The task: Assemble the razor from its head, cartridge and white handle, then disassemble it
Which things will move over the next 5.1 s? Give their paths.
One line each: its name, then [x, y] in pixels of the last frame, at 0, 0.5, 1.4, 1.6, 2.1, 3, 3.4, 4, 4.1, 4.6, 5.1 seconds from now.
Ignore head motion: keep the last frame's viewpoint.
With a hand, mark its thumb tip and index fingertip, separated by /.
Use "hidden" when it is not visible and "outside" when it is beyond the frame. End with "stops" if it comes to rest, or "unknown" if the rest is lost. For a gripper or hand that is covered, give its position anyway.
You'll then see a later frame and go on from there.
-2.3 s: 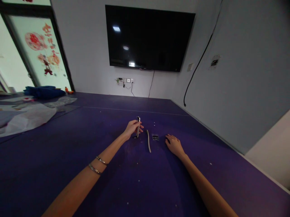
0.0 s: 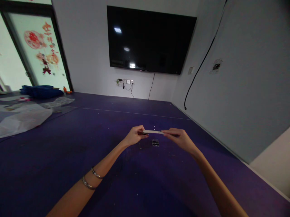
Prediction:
white and black razor handle: [142, 133] [143, 134] [143, 134] [143, 134] [142, 133] [143, 133] [143, 134] [144, 135] [144, 135] [145, 135] [145, 139]
cream cleaning brush: [157, 133] [157, 130] [158, 131] [157, 132] [158, 132] [158, 130] [159, 132] [158, 132] [157, 132] [156, 131] [162, 121]
right hand: [165, 135]/[161, 132] [165, 133]/[162, 131] [166, 134]/[162, 131] [165, 134]/[162, 131] [165, 134]/[162, 132] [167, 134]/[163, 131] [167, 134]/[163, 132] [166, 134]/[163, 131] [166, 134]/[162, 131] [165, 134]/[161, 131] [170, 127]/[167, 121]

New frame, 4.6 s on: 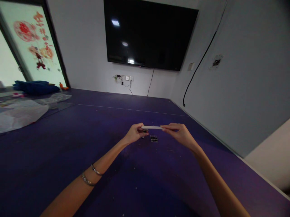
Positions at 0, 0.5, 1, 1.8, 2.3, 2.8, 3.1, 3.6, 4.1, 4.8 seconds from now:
cream cleaning brush: [155, 127] [161, 117] [162, 120] [153, 134] [152, 136] [155, 133] [153, 138] stops
left hand: [150, 135]/[145, 132] [150, 134]/[146, 132] [142, 124]/[145, 125] [143, 127]/[145, 127] [142, 127]/[145, 127] [146, 130]/[148, 129] [146, 130]/[147, 129] [147, 131]/[148, 130] stops
right hand: [164, 130]/[160, 127] [169, 123]/[166, 117] [161, 127]/[160, 122] [154, 142]/[154, 133] [153, 143]/[153, 134] [154, 143]/[155, 133] [153, 146]/[154, 136] stops

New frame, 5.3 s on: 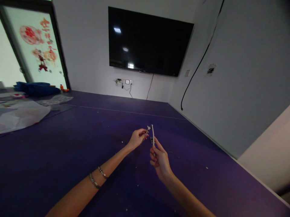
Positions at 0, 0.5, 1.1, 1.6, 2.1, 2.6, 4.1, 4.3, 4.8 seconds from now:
cream cleaning brush: [153, 139] [154, 142] [163, 126] [156, 133] [158, 132] [156, 134] [148, 132] [146, 140] [146, 142]
left hand: [148, 135]/[148, 133] [147, 134]/[149, 133] [144, 131]/[146, 133] [145, 132]/[146, 134] [147, 134]/[147, 136] [148, 136]/[148, 137] [143, 130]/[144, 134] [143, 128]/[143, 134] [145, 130]/[145, 135]
right hand: [153, 147]/[154, 138] [154, 151]/[154, 142] [166, 128]/[167, 138] [162, 134]/[163, 143] [162, 133]/[162, 142] [160, 134]/[160, 144] [149, 135]/[148, 141] [146, 145]/[144, 150] [148, 145]/[145, 151]

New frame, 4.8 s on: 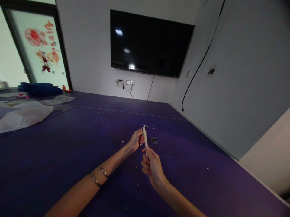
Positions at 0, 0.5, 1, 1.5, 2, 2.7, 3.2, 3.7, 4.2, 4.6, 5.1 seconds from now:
cream cleaning brush: [146, 142] [150, 136] [146, 144] [152, 138] [157, 130] [150, 129] [149, 130] [150, 129] [151, 131] [154, 129] [153, 128]
left hand: [145, 130]/[145, 135] [146, 130]/[146, 135] [146, 129]/[145, 135] [146, 129]/[146, 134] [143, 129]/[145, 133] [144, 136]/[145, 135] [144, 138]/[144, 138] [143, 137]/[144, 138] [144, 137]/[144, 138] [145, 136]/[146, 138] [145, 133]/[148, 136]
right hand: [148, 145]/[145, 150] [149, 144]/[147, 150] [148, 146]/[146, 152] [151, 145]/[149, 150] [156, 136]/[152, 137] [152, 130]/[154, 136] [151, 130]/[154, 134] [152, 130]/[154, 135] [153, 131]/[155, 136] [155, 130]/[157, 136] [156, 129]/[155, 132]

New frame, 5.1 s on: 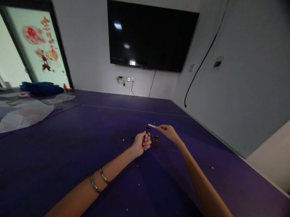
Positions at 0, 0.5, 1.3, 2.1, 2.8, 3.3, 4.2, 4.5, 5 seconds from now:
white and black razor handle: [146, 137] [145, 137] [143, 134] [143, 135] [144, 135] [143, 133] [150, 137] stops
cream cleaning brush: [155, 127] [156, 124] [152, 149] stops
razor cartridge with green strip: [155, 136] [155, 136] [155, 136] [155, 136] [156, 131] [155, 131] [151, 127] stops
left hand: [146, 131]/[149, 135] [147, 130]/[149, 132] [145, 128]/[148, 129] [146, 129]/[149, 130] [147, 129]/[148, 130] [145, 129]/[147, 128] [155, 138]/[152, 136] stops
right hand: [157, 127]/[157, 129] [157, 128]/[157, 126] [151, 143]/[152, 146] [158, 137]/[156, 137] [158, 133]/[155, 133] [158, 133]/[154, 130] [155, 127]/[151, 124] [156, 128]/[152, 123] [155, 127]/[152, 121]

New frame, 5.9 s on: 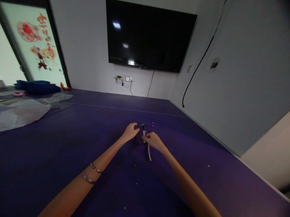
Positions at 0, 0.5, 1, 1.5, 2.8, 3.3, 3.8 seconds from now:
white and black razor handle: [144, 134] [144, 142] [143, 144] stops
razor cartridge with green strip: [142, 125] [143, 134] [142, 135] [142, 135] hidden hidden hidden
black razor head: [133, 137] [133, 137] [133, 137] [134, 137] [147, 134] [154, 138] [155, 138]
left hand: [139, 129]/[140, 127] [129, 138]/[132, 138] [130, 138]/[132, 138] [129, 138]/[131, 138] [148, 137]/[148, 132] [154, 141]/[154, 133] [153, 141]/[154, 134]
right hand: [143, 137]/[145, 142] [143, 144]/[146, 144] [145, 141]/[148, 143] [153, 135]/[152, 137] [156, 132]/[155, 132] [160, 134]/[158, 134] [158, 137]/[155, 137]

